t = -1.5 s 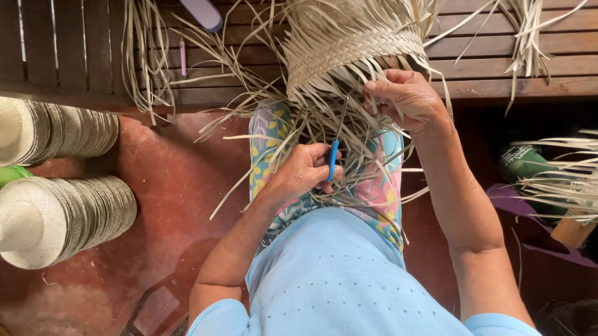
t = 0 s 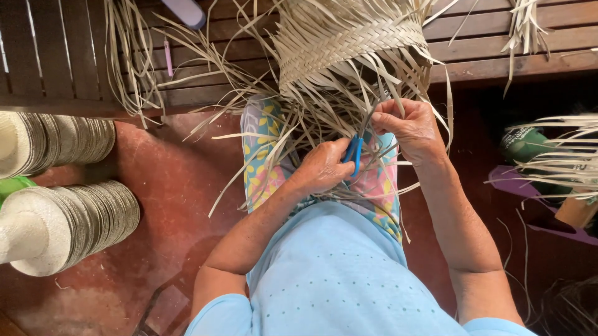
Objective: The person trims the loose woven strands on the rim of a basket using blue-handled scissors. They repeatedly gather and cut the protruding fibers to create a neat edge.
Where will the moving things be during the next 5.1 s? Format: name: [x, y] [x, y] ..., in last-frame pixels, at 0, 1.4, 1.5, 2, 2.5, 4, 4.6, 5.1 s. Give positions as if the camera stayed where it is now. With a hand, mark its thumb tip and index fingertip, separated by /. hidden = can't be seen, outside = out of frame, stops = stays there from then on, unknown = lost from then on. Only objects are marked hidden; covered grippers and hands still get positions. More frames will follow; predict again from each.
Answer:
blue-handled scissors: [359, 142] [356, 143] [356, 143] [358, 141] [361, 141] [321, 130] [340, 134] [359, 133]
woven straw basket: [352, 45] [352, 47] [352, 47] [352, 48] [341, 32] [334, 27] [343, 35] [348, 33]
left hand: [363, 167]/[356, 154] [360, 166]/[356, 153] [362, 165]/[357, 154] [361, 165]/[357, 135] [355, 164]/[357, 154] [329, 157]/[331, 144] [347, 163]/[348, 148] [367, 162]/[359, 141]
right hand: [367, 116]/[376, 114] [364, 123]/[373, 121] [365, 124]/[373, 121] [360, 126]/[367, 121] [370, 126]/[375, 122] [350, 39]/[348, 54] [372, 83]/[376, 83] [380, 92]/[385, 91]

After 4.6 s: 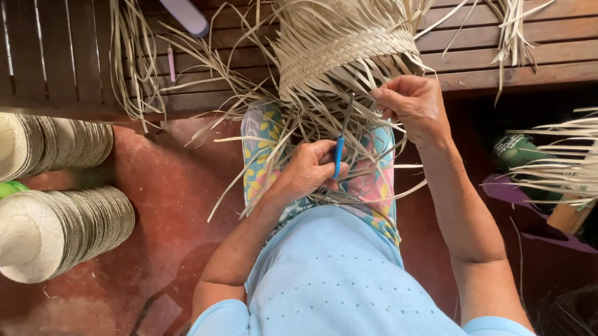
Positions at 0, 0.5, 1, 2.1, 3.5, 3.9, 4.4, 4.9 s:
blue-handled scissors: [341, 140] [360, 140] [365, 132] [366, 141] [354, 141] [346, 139] [347, 139] [369, 143]
left hand: [348, 169]/[349, 154] [368, 168]/[360, 148] [370, 159]/[364, 148] [366, 172]/[365, 167] [358, 172]/[360, 159] [352, 170]/[352, 159] [353, 170]/[354, 157] [372, 170]/[370, 159]
right hand: [372, 92]/[376, 92] [380, 101]/[385, 100] [378, 103]/[383, 103] [390, 122]/[388, 125] [381, 84]/[381, 90] [392, 82]/[384, 74] [380, 84]/[384, 79] [388, 92]/[392, 87]

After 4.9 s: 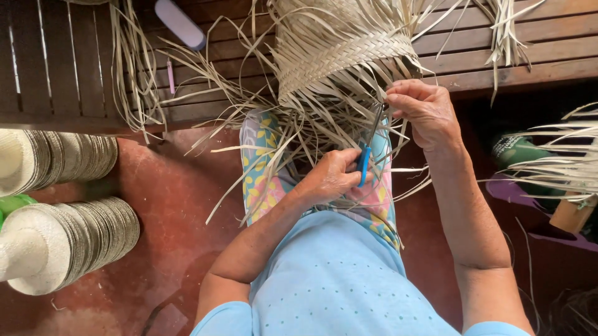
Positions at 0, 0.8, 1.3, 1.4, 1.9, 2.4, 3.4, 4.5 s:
blue-handled scissors: [368, 148] [344, 139] [356, 134] [357, 140] [355, 136] [355, 134] [314, 98] [250, 76]
woven straw basket: [343, 50] [340, 50] [340, 48] [339, 48] [340, 50] [341, 51] [337, 39] [325, 48]
left hand: [372, 175]/[370, 164] [356, 168]/[352, 156] [367, 161]/[364, 149] [368, 167]/[363, 155] [357, 164]/[355, 155] [351, 158]/[350, 157] [337, 115]/[329, 86] [274, 74]/[261, 79]
right hand: [385, 98]/[388, 93] [368, 107]/[371, 103] [374, 95]/[380, 94] [371, 99]/[376, 99] [366, 106]/[373, 103] [367, 106]/[374, 105] [384, 66]/[387, 63] [315, 99]/[318, 99]

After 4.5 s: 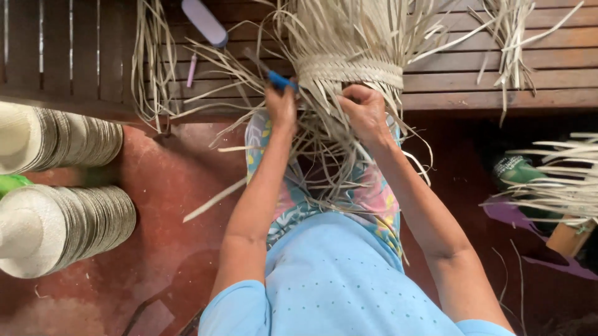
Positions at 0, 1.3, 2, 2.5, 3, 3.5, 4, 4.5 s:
blue-handled scissors: [272, 76] [320, 85] [308, 85] [310, 84] [322, 83] [338, 139] [361, 184] [365, 170]
left hand: [295, 75]/[281, 79] [337, 102]/[323, 95] [326, 101]/[312, 93] [328, 99]/[313, 92] [336, 101]/[323, 91] [354, 166]/[348, 146] [367, 211]/[368, 188] [372, 201]/[367, 172]
right hand: [334, 101]/[337, 101] [471, 205]/[465, 189] [350, 114]/[350, 103] [341, 110]/[346, 105] [360, 124]/[362, 119] [384, 145]/[383, 143] [380, 152]/[380, 152] [372, 155]/[374, 157]

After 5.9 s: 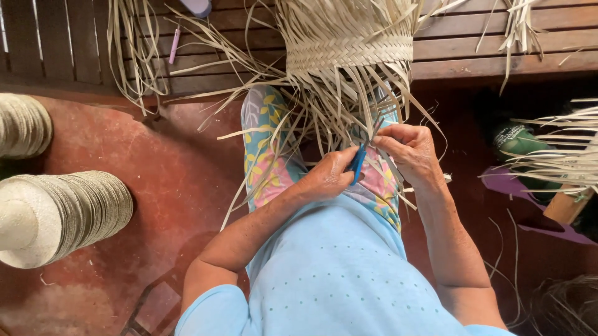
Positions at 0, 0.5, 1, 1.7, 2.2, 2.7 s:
blue-handled scissors: [361, 152] [336, 143] [298, 122] [334, 90] [340, 58] [321, 61]
woven straw basket: [349, 41] [344, 15] [344, 15] [344, 15] [346, 15] [338, 18]
bunch of straw trimmings: [397, 177] [480, 107] hidden hidden hidden hidden
left hand: [365, 177]/[364, 162] [346, 160]/[347, 137] [314, 136]/[310, 114] [353, 104]/[341, 83] [360, 77]/[346, 66] [341, 81]/[328, 73]
right hand: [368, 139]/[368, 140] [499, 78]/[494, 67] unknown

